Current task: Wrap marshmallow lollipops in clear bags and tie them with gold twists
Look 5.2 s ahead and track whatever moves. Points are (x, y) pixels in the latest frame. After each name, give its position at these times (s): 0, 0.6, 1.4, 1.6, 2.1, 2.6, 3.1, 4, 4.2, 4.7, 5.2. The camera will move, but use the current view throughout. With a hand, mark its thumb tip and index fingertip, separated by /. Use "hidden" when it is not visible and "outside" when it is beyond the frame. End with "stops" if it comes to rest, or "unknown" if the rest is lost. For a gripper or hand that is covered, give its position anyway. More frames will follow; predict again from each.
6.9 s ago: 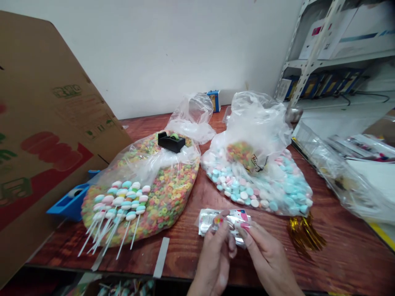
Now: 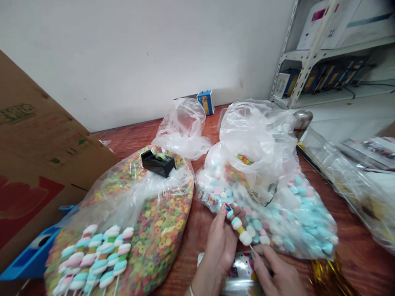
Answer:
clear printed candy bag: (216, 204) (220, 200) (216, 206) (217, 211) (217, 214) (227, 220) (227, 221) (221, 221) (221, 222) (224, 222) (226, 222)
marshmallow lollipop: (238, 225) (240, 219) (237, 229) (238, 235) (240, 238) (241, 241) (241, 244) (242, 243) (240, 243) (243, 244) (244, 243)
left hand: (224, 206)/(231, 206) (219, 206)/(234, 209) (223, 200)/(225, 194) (224, 203)/(227, 197) (227, 208)/(231, 204) (233, 213)/(237, 219) (232, 216)/(236, 221) (224, 212)/(225, 209) (219, 208)/(225, 211) (226, 213)/(233, 218) (230, 217)/(238, 224)
right hand: (255, 257)/(252, 261) (254, 240)/(251, 247) (257, 257)/(254, 264) (259, 254)/(254, 274) (257, 266)/(254, 272) (257, 276)/(250, 265) (257, 277)/(247, 260) (267, 272)/(264, 288) (264, 273)/(264, 290) (263, 280)/(257, 274) (259, 277)/(256, 277)

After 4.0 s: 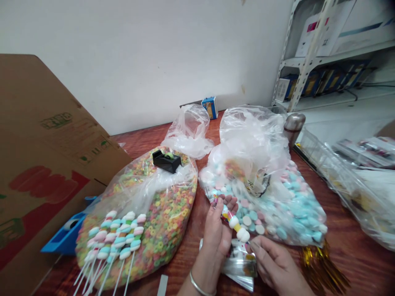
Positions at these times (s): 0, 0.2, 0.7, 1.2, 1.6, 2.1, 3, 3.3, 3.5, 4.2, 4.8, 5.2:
left hand: (221, 199)/(223, 198) (218, 197)/(223, 200) (223, 199)/(229, 204) (226, 203)/(233, 209) (218, 199)/(228, 202) (220, 198)/(230, 201) (224, 203)/(225, 197) (219, 198)/(226, 203) (225, 202)/(231, 200) (227, 203)/(231, 201) (225, 201)/(232, 203) (223, 205)/(228, 200)
right hand: (253, 244)/(253, 260) (252, 246)/(253, 262) (252, 254)/(248, 250) (248, 250)/(248, 253) (247, 246)/(249, 261) (249, 240)/(245, 258) (256, 243)/(259, 259) (257, 242)/(256, 258) (261, 241)/(260, 259) (256, 249)/(250, 265) (256, 248)/(252, 251) (255, 245)/(258, 261)

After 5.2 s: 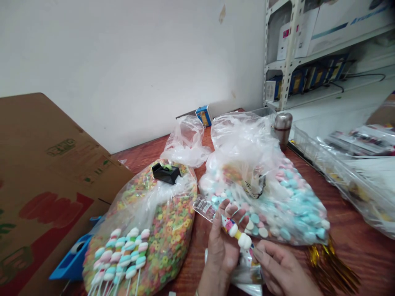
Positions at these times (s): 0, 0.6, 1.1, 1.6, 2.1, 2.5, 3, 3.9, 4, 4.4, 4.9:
clear printed candy bag: (217, 216) (218, 214) (225, 218) (226, 219) (227, 210) (231, 212) (231, 216) (226, 221) (227, 221) (227, 219) (233, 222)
marshmallow lollipop: (235, 231) (237, 229) (240, 235) (238, 233) (240, 227) (239, 223) (238, 225) (230, 227) (230, 226) (230, 222) (236, 227)
left hand: (220, 212)/(226, 206) (219, 205)/(228, 212) (225, 210)/(236, 214) (220, 205)/(225, 208) (224, 208)/(234, 205) (227, 213)/(237, 206) (233, 210)/(238, 211) (220, 203)/(224, 206) (221, 203)/(226, 207) (225, 211)/(231, 207) (240, 218)/(242, 220)
right hand: (255, 249)/(261, 267) (257, 251)/(256, 260) (259, 255)/(260, 275) (255, 255)/(259, 272) (259, 260)/(253, 257) (256, 247)/(256, 263) (258, 250)/(254, 253) (259, 260)/(255, 280) (257, 262)/(255, 275) (254, 251)/(254, 272) (251, 250)/(246, 245)

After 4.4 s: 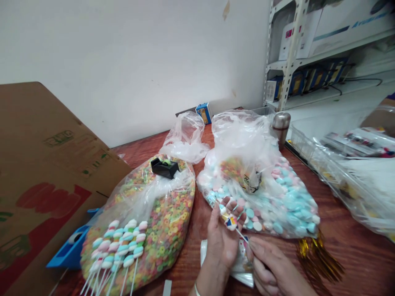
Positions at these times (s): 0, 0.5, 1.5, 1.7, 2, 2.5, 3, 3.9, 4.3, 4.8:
clear printed candy bag: (223, 211) (229, 214) (221, 222) (223, 213) (222, 219) (235, 240) (249, 255) (244, 241) (242, 237) (247, 238)
marshmallow lollipop: (226, 215) (231, 219) (222, 223) (225, 216) (224, 221) (239, 244) (251, 258) (246, 245) (244, 240) (247, 242)
left hand: (221, 204)/(227, 201) (236, 211)/(237, 213) (228, 219)/(229, 223) (235, 226)/(238, 225) (237, 232)/(244, 228) (259, 263)/(259, 246) (268, 282)/(266, 272) (264, 267)/(258, 256) (258, 262)/(253, 254) (256, 260)/(256, 254)
right hand: (248, 241)/(246, 260) (245, 240)/(241, 236) (241, 261)/(242, 275) (243, 250)/(240, 261) (245, 250)/(240, 249) (264, 277)/(261, 275) (275, 293)/outside (327, 288)/(322, 289) (336, 295)/(326, 293) (326, 295)/outside

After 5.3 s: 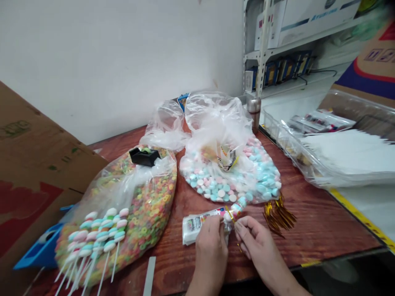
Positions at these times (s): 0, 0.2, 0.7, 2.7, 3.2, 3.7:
clear printed candy bag: (233, 210) (237, 210) (226, 206) hidden hidden hidden
gold twist tie: (233, 218) (230, 225) (227, 220) hidden hidden hidden
left hand: (223, 227)/(228, 220) (224, 229)/(228, 215) (226, 218)/(229, 218) unknown
right hand: (235, 222)/(237, 234) (232, 226)/(234, 237) (232, 222)/(229, 218) unknown

